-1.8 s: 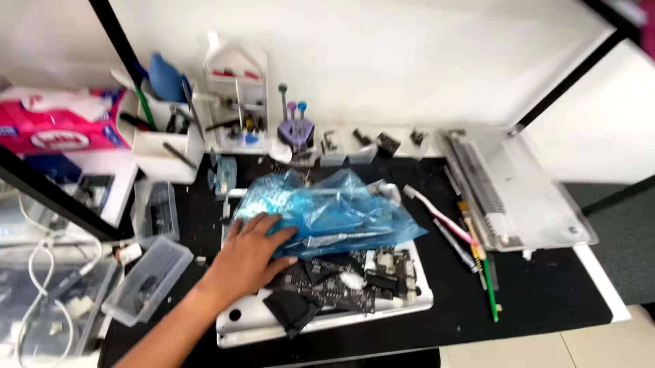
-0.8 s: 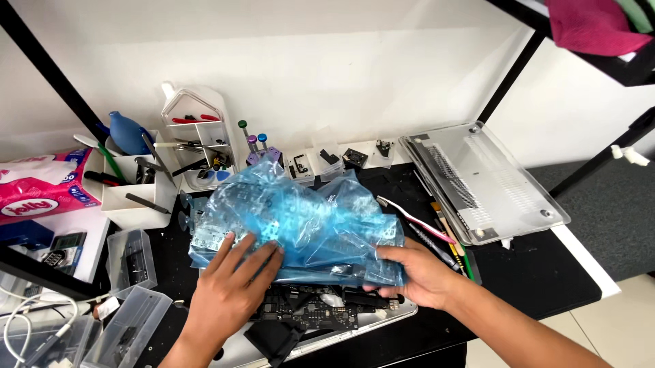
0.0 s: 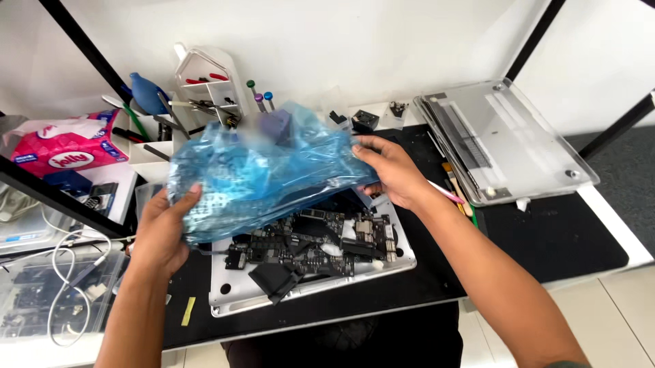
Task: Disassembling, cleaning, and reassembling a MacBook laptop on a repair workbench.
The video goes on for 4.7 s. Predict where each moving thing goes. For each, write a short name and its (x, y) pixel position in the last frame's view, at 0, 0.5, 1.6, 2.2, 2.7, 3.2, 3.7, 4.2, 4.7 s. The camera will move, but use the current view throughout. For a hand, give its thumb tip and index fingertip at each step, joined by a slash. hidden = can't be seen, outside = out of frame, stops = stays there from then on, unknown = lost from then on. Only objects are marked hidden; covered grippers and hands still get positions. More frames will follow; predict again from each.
blue plastic bag with keyboard part: (271, 176) (221, 186) (213, 180) (225, 186) (270, 184) (289, 203) (281, 205) (281, 205) (281, 210)
clear plastic box of small parts: hidden (361, 176) (417, 142) (425, 154) stops
left hand: (201, 186)/(201, 184) (161, 204)/(162, 200) (147, 212)/(143, 207) (156, 214)/(155, 210) (212, 201)/(214, 204) (228, 213)/(227, 211) (188, 251)/(187, 243) (199, 245)/(201, 244) (205, 237)/(208, 238)
right hand: (356, 149)/(354, 143) (357, 197)/(363, 152) (384, 173)/(381, 146) (338, 196)/(340, 175) (404, 218)/(399, 199) (401, 225)/(397, 218) (395, 195)/(390, 196) (383, 186)/(387, 197) (382, 205)/(390, 209)

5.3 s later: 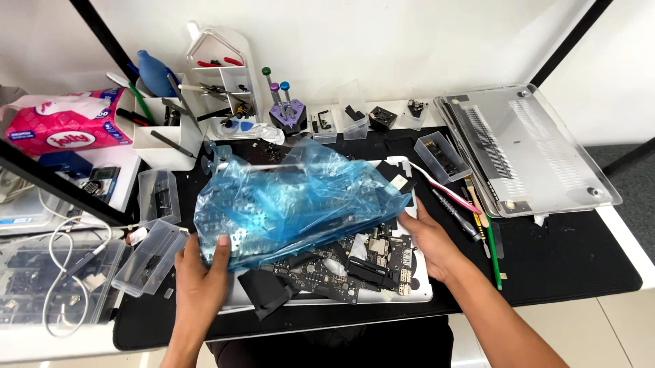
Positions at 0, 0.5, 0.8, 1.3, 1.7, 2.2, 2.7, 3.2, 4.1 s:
blue plastic bag with keyboard part: (299, 204) (363, 170) (462, 136) (538, 127) (541, 135) (545, 136) (527, 115) stops
laptop bottom cover with logic board: (327, 264) (383, 243) (461, 213) (524, 194) (523, 197) (525, 201) (537, 185) stops
silver MacBook top case: hidden (324, 216) (324, 216) (324, 216) (324, 216) (324, 216) (324, 216) (319, 238) (311, 258)
red-capped precision screwdriver: (254, 175) (254, 175) (254, 175) (254, 175) (254, 175) (254, 175) (254, 175) (254, 175) (235, 172)
left hand: (224, 240)/(219, 242) (295, 184)/(258, 171) (406, 115)/(374, 98) (488, 94)/(469, 80) (495, 99)/(477, 88) (495, 93)/(486, 79) (280, 206)/(274, 190) (270, 310)/(243, 276) (250, 295)/(236, 279)
right hand: (399, 213)/(400, 192) (486, 210)/(487, 191) (575, 210)/(579, 194) (624, 205)/(636, 200) (611, 207)/(622, 209) (595, 217)/(606, 221) (498, 211)/(505, 193) (351, 185)/(348, 173) (253, 176)/(248, 170)

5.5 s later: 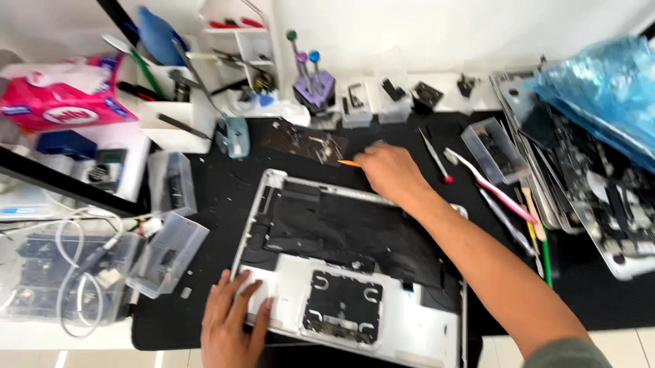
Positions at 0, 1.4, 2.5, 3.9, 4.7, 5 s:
silver MacBook top case: (350, 264) (337, 264) (340, 283) (369, 262) (380, 259) (378, 261)
left hand: (268, 302)/(260, 284) (281, 300)/(264, 285) (293, 287)/(277, 264) (414, 309)/(416, 294) (423, 301)/(424, 297) (404, 285)/(411, 279)
right hand: (370, 167)/(364, 169) (255, 85)/(247, 83) (426, 255)/(414, 242) (476, 232)/(471, 217) stops

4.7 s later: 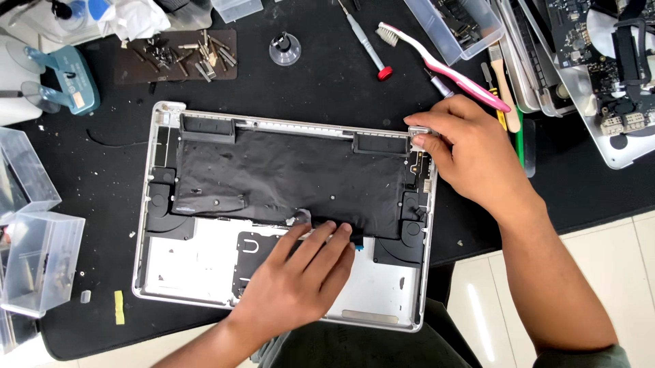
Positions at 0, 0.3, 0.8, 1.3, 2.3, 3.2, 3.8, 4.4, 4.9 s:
silver MacBook top case: (287, 215) (287, 216) (286, 214) (283, 213) (278, 215) (273, 219) (267, 226) (270, 227) (267, 223)
left hand: (343, 259)/(347, 251) (322, 239)/(328, 232) (311, 237)/(304, 215) (270, 216)/(283, 212) (260, 200)/(267, 204) (333, 263)/(315, 233) (259, 258)/(255, 219) (274, 263)/(268, 221) (290, 272)/(284, 231)
right hand: (419, 138)/(406, 119) (417, 137)/(406, 119) (415, 135)/(406, 119) (343, 199)/(327, 184) (316, 227)/(285, 225) (303, 208)/(297, 205) (288, 221)/(298, 196) (289, 216)/(292, 193) (288, 206)/(288, 185)

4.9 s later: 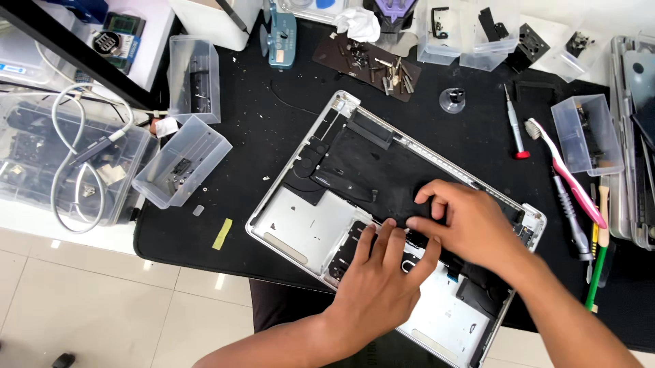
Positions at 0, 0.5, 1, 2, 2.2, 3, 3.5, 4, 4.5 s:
silver MacBook top case: (396, 227) (378, 224) (387, 228) (392, 237) (394, 235) (405, 231) (426, 244) (432, 240) (424, 245)
pink and white toothbrush: (565, 172) (565, 172) (565, 172) (565, 172) (565, 172) (565, 172) (565, 172) (571, 158) (570, 158)
silver ribbed screwdriver: (571, 216) (571, 216) (571, 216) (571, 216) (571, 216) (577, 213) (573, 217) (573, 254) (573, 254)
left hand: (408, 276)/(434, 240) (414, 267)/(428, 239) (387, 251)/(389, 232) (284, 203)/(281, 187) (302, 171)/(303, 150) (314, 153)/(312, 143) (351, 166)/(347, 147) (419, 178)/(418, 162) (412, 174)/(410, 154)
right hand: (411, 222)/(418, 205) (373, 208)/(368, 208) (387, 217)/(376, 220) (347, 161)/(346, 153) (345, 157)/(347, 153) (587, 242)/(596, 223) (590, 241)/(599, 221) (589, 197)/(589, 189) (529, 150)/(537, 145)

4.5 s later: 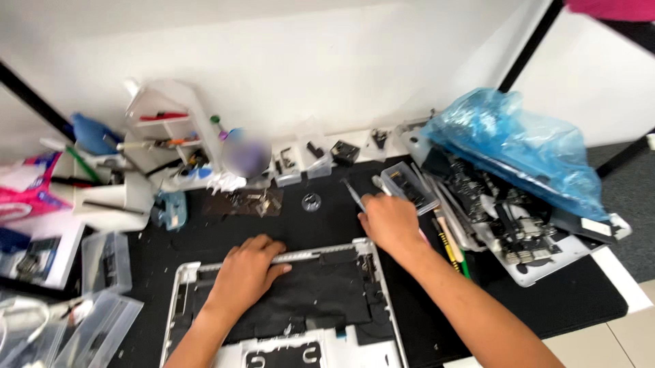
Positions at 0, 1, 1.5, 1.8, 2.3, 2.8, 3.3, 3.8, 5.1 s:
silver MacBook top case: (281, 322) (238, 304) stops
red-capped precision screwdriver: (354, 194) (260, 134) (249, 134) (248, 129) (249, 137) (245, 133) (245, 133) (245, 133) hidden
clear suction cup: (311, 202) (311, 202) (311, 202) (311, 202) (311, 202) (311, 202) (305, 202) (222, 197) hidden
left hand: (287, 267)/(283, 253) (251, 311)/(248, 289) (257, 299)/(254, 289) (258, 297)/(255, 288) (256, 314)/(251, 290) (255, 325)/(243, 294) (249, 328)/(237, 292) (256, 329)/(243, 290) (255, 323)/(244, 287)
right hand: (366, 215)/(372, 210) (259, 129)/(257, 133) (251, 119)/(251, 128) (250, 115)/(250, 124) (252, 122)/(248, 133) (247, 136)/(238, 114) (304, 209)/(299, 195) (222, 200)/(217, 190) (324, 237)/(318, 223)

